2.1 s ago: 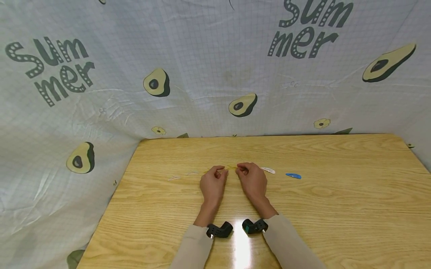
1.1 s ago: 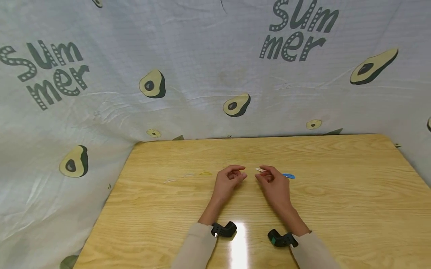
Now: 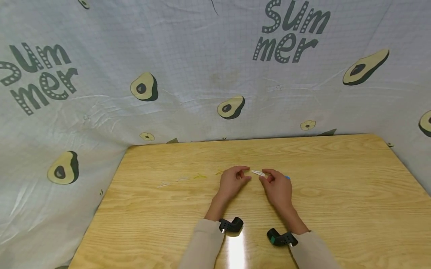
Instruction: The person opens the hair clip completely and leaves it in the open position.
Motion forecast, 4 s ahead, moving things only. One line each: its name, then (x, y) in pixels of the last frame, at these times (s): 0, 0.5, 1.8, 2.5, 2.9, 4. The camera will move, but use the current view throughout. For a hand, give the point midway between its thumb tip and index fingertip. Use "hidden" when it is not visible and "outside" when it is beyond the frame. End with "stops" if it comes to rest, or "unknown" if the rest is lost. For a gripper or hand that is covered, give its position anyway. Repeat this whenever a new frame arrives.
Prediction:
white snap hair clip: (259, 173) (258, 174) (255, 178) (253, 180) (252, 183) (247, 201)
left hand: (247, 172) (248, 172) (246, 178) (245, 178) (244, 181) (239, 200)
right hand: (258, 174) (258, 175) (257, 178) (255, 180) (254, 184) (248, 200)

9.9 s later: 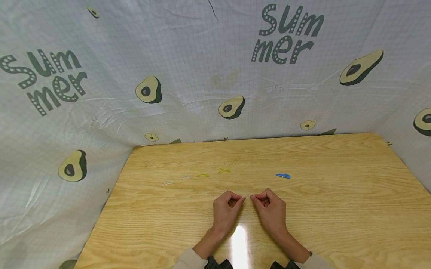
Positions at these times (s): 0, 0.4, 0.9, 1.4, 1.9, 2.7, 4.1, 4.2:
white snap hair clip: (248, 197) (246, 195) (246, 188) (246, 182) (245, 177) (245, 170) stops
left hand: (241, 199) (240, 195) (239, 188) (239, 181) (239, 178) (238, 171) stops
right hand: (250, 198) (248, 197) (249, 191) (249, 185) (249, 179) (248, 172) stops

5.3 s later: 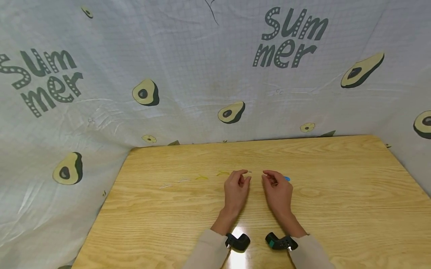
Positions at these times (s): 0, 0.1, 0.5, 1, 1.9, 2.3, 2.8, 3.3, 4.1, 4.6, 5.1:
blue snap hair clip: (287, 179) (287, 179) (287, 179) (287, 179) (283, 180) (281, 180) (281, 183) (280, 182) (272, 186) (263, 192) (251, 200)
left hand: (247, 174) (248, 175) (256, 177) (263, 176) (272, 179) (273, 179) (272, 181) (271, 180) (263, 185) (251, 190) (239, 199)
right hand: (260, 174) (262, 174) (272, 175) (287, 176) (283, 180) (282, 181) (281, 182) (281, 183) (272, 183) (260, 188) (248, 197)

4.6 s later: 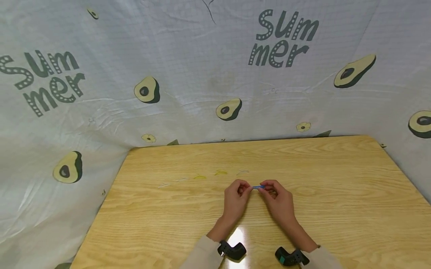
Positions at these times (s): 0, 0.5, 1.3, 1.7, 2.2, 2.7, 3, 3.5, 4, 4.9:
blue snap hair clip: (258, 188) (247, 195) (230, 207) (229, 205) (232, 202) stops
left hand: (248, 187) (236, 196) (221, 209) (219, 207) (222, 203) stops
right hand: (257, 186) (245, 195) (230, 206) (229, 205) (232, 202) stops

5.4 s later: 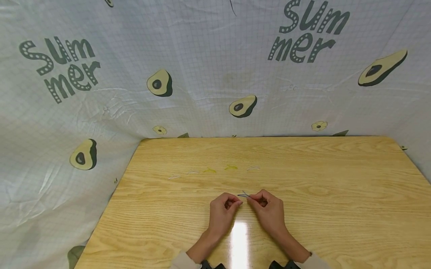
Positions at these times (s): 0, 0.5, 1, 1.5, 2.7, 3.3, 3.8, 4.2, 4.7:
blue snap hair clip: (244, 195) (243, 196) (244, 197) (247, 194) (264, 181) (269, 175) (273, 171) stops
left hand: (238, 202) (234, 199) (235, 198) (238, 193) (255, 182) (260, 176) (263, 172) stops
right hand: (246, 198) (245, 199) (244, 200) (246, 196) (267, 183) (272, 177) (276, 171) stops

